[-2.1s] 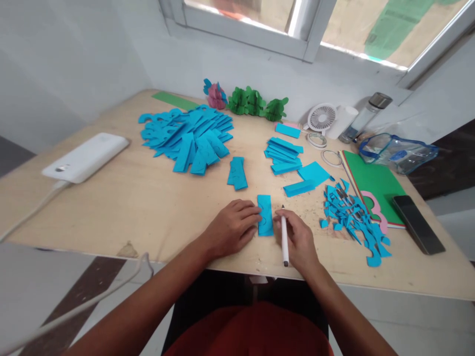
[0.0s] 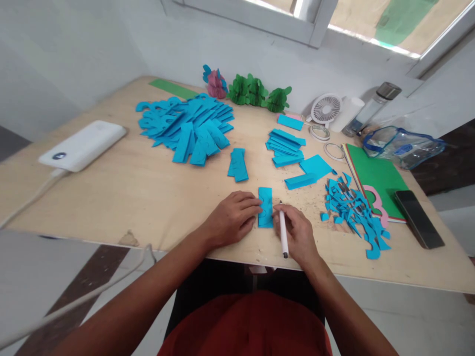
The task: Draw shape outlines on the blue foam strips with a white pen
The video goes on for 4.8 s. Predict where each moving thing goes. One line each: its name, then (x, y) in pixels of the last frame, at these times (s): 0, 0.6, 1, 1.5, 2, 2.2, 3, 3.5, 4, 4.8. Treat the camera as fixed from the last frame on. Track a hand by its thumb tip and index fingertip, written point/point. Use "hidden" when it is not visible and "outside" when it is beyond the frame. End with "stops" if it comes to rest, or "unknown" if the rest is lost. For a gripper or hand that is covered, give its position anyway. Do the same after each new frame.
white pen: (284, 231) (284, 231) (284, 231) (284, 231) (281, 233) (275, 236) stops

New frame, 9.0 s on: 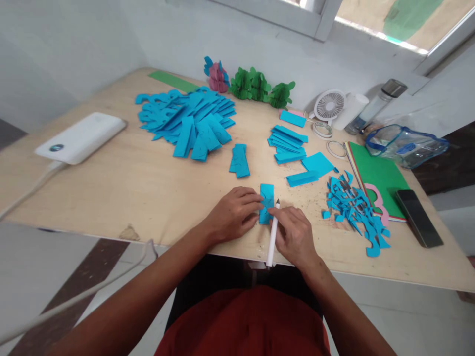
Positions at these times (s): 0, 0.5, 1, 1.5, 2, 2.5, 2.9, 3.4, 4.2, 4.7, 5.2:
white pen: (273, 234) (272, 234) (273, 235) (272, 235) (271, 237) (297, 223) (295, 190) (288, 185) stops
left hand: (256, 215)/(265, 211) (255, 212)/(263, 212) (251, 206)/(261, 203) (264, 211)/(266, 207) stops
right hand: (276, 223)/(266, 213) (276, 222)/(267, 212) (276, 223)/(266, 214) (276, 224)/(265, 213) (275, 224)/(265, 213) (283, 211)/(276, 203) (277, 184)/(271, 183) (271, 182)/(267, 183) stops

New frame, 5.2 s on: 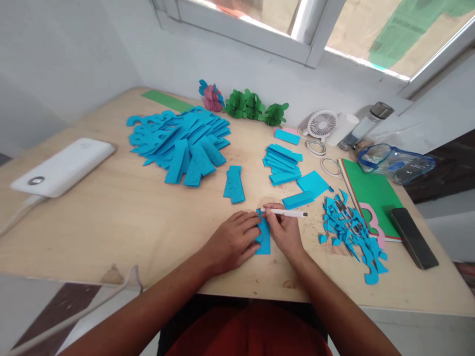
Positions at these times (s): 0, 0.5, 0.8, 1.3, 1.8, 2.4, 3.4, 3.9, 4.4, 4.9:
white pen: (283, 212) (281, 212) (282, 215) (284, 219) (286, 223) (289, 231) (290, 242) (292, 234) (295, 242) (297, 255)
right hand: (267, 211)/(263, 210) (266, 212)/(261, 210) (267, 213)/(261, 212) (268, 216)/(262, 214) (272, 221)/(266, 218) (274, 227)/(268, 223) (276, 237)/(269, 232) (275, 233)/(269, 232) (277, 238)/(271, 235) (280, 249)/(273, 243)

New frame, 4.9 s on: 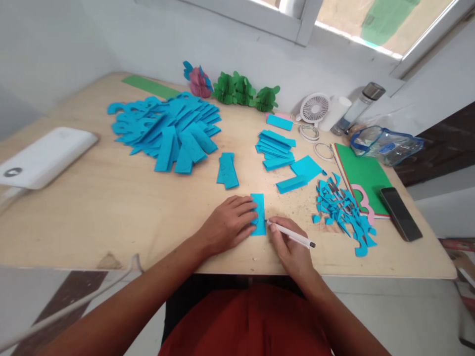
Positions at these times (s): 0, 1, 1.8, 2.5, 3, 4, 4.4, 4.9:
white pen: (290, 233) (288, 235) (289, 241) (289, 242) (290, 244) (280, 246) stops
right hand: (274, 228)/(267, 224) (273, 228)/(265, 223) (274, 232)/(267, 230) (273, 234)/(266, 233) (271, 237)/(264, 235) (262, 242)/(255, 239) stops

